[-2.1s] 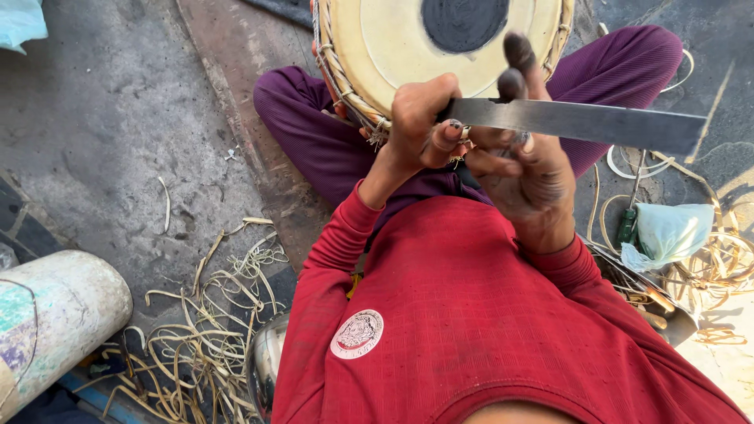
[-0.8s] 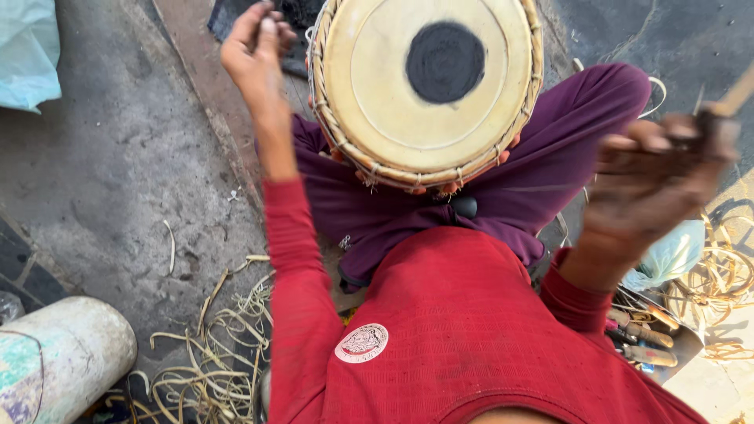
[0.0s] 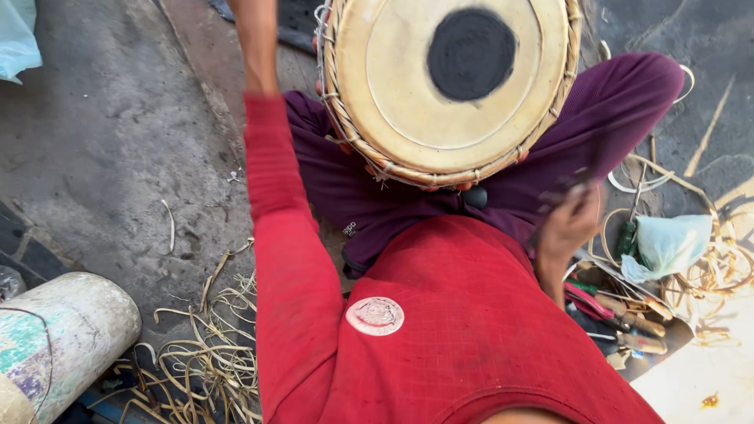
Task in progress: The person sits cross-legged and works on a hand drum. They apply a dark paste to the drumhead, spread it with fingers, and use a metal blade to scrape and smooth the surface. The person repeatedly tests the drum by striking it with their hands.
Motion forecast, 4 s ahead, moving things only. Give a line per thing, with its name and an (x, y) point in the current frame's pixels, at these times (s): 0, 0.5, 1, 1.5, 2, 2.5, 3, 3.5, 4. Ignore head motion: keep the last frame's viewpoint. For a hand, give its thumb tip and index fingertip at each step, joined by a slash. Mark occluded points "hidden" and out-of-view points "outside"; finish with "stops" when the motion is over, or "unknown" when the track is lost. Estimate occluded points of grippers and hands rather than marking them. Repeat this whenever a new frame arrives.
thin flexible metal blade: (595, 151) (482, 56) (522, 29) (476, 74) (470, 77) (464, 80) (535, 96) (508, 59) (537, 91)
right hand: (580, 185)/(582, 171) (554, 91)/(554, 79) (558, 57)/(552, 41) (552, 113)/(533, 98) (569, 71)/(558, 63) (546, 106)/(513, 92) (597, 91)/(611, 75) (509, 128)/(495, 108) (561, 87)/(546, 79)

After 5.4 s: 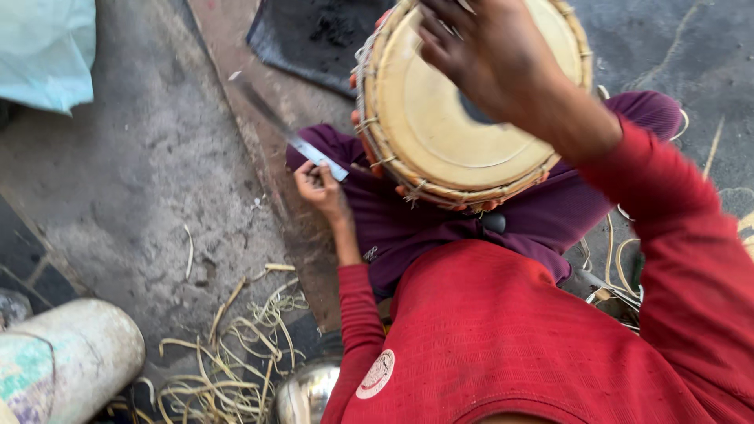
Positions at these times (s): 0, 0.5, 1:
thin flexible metal blade: (289, 133) (301, 131) (304, 121)

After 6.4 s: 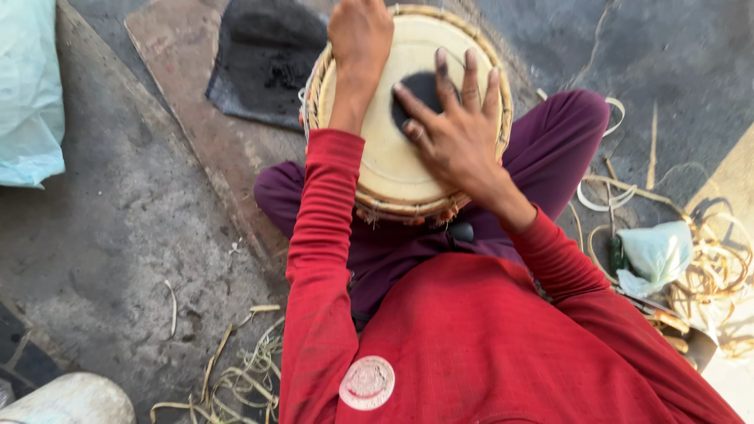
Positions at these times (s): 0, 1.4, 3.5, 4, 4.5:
right hand: (413, 127)/(406, 93) (433, 112)/(420, 77) (458, 124)/(453, 85) (450, 113)/(443, 81) (458, 90)/(461, 74)

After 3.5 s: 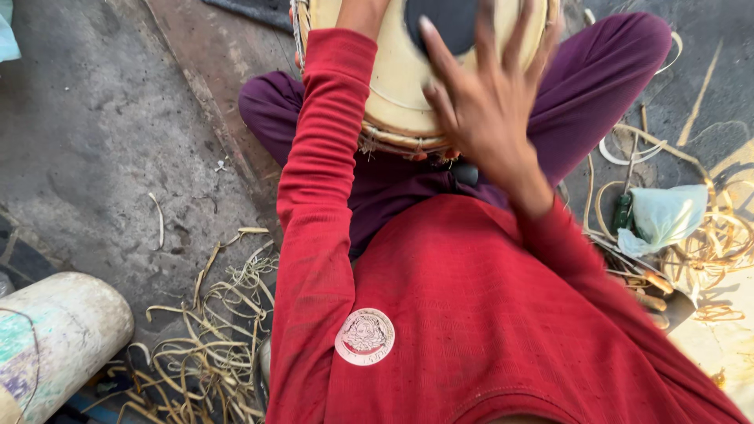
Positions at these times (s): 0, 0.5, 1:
right hand: (439, 68)/(440, 19) (434, 53)/(433, 10) (448, 24)/(456, 3)

